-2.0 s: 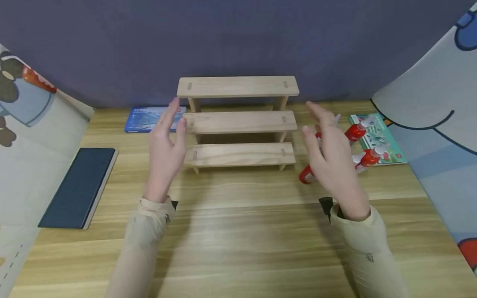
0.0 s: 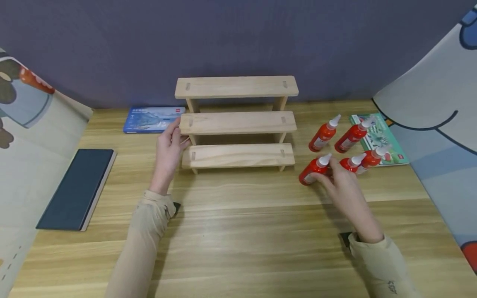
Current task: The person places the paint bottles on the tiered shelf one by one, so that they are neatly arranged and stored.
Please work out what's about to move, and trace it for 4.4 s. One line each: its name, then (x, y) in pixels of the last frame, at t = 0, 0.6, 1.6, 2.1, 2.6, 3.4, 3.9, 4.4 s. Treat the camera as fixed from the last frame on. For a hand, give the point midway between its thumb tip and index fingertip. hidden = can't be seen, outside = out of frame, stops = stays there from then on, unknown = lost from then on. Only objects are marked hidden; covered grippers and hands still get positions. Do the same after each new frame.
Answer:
red paint bottle with white nozzle: (315, 170) (310, 159) (306, 136) (302, 125) (297, 112) (290, 105) stops
right hand: (319, 170) (314, 157) (310, 132) (305, 117) (300, 104) (294, 95) (295, 95) (306, 96)

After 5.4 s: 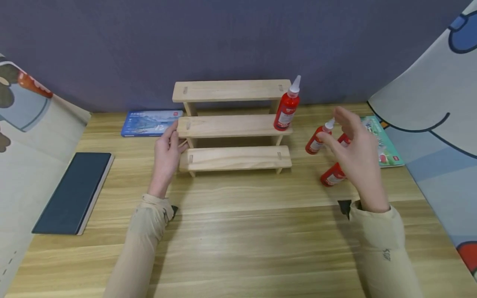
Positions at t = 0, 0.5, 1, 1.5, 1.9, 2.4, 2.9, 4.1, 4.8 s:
right hand: (330, 120) (343, 133) (353, 144) (351, 158) (348, 166) stops

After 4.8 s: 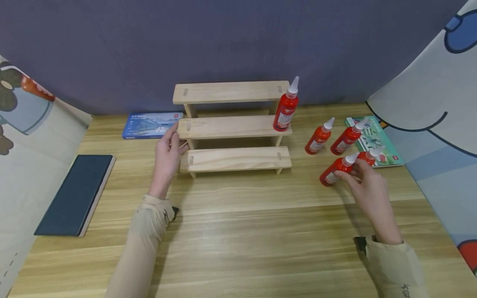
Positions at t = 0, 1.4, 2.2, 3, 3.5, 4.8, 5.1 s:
red paint bottle with white nozzle: (338, 170) (327, 154) (314, 146) (290, 136) (273, 128) (238, 111) (238, 111)
right hand: (345, 169) (334, 151) (319, 142) (293, 129) (274, 121) (237, 103) (237, 103)

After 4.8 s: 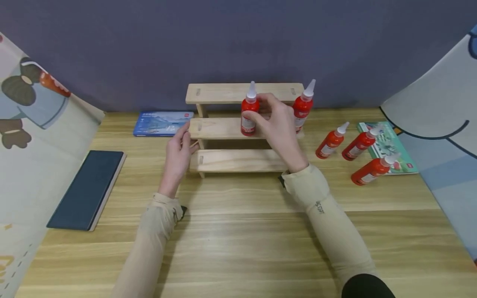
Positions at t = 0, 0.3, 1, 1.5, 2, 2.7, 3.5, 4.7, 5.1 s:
red paint bottle with white nozzle: (373, 171) (373, 171) (373, 171) (373, 171) (373, 171) (373, 171) (380, 176) (370, 163) (350, 159)
right hand: (250, 105) (249, 104) (265, 107) (320, 123) (382, 128) (393, 157) (382, 167) (359, 150) (340, 144)

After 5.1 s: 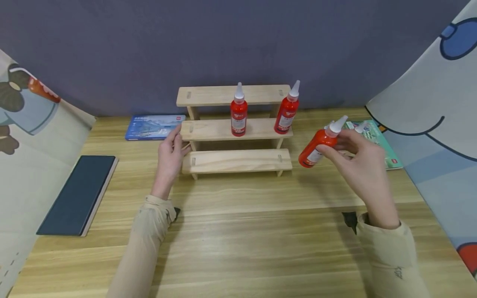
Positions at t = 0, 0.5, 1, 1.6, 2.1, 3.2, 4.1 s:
red paint bottle with white nozzle: (320, 145) (293, 140) (260, 138) (222, 137) (206, 127) (191, 115) (190, 115)
right hand: (326, 142) (297, 135) (262, 133) (221, 132) (203, 120) (188, 109) (193, 108)

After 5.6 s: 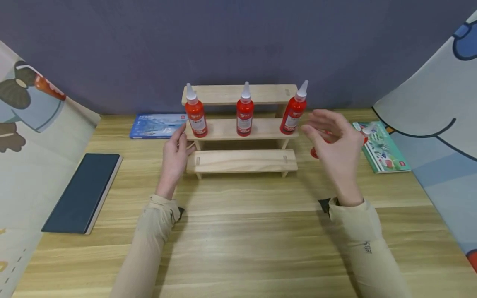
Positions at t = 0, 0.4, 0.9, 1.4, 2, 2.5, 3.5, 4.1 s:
red paint bottle with white nozzle: (321, 146) (321, 146) (321, 146) (321, 146) (326, 142) (326, 142) (328, 139) (323, 136)
right hand: (311, 118) (329, 119) (346, 122) (341, 132) (330, 134) (329, 137) (332, 133) (326, 129)

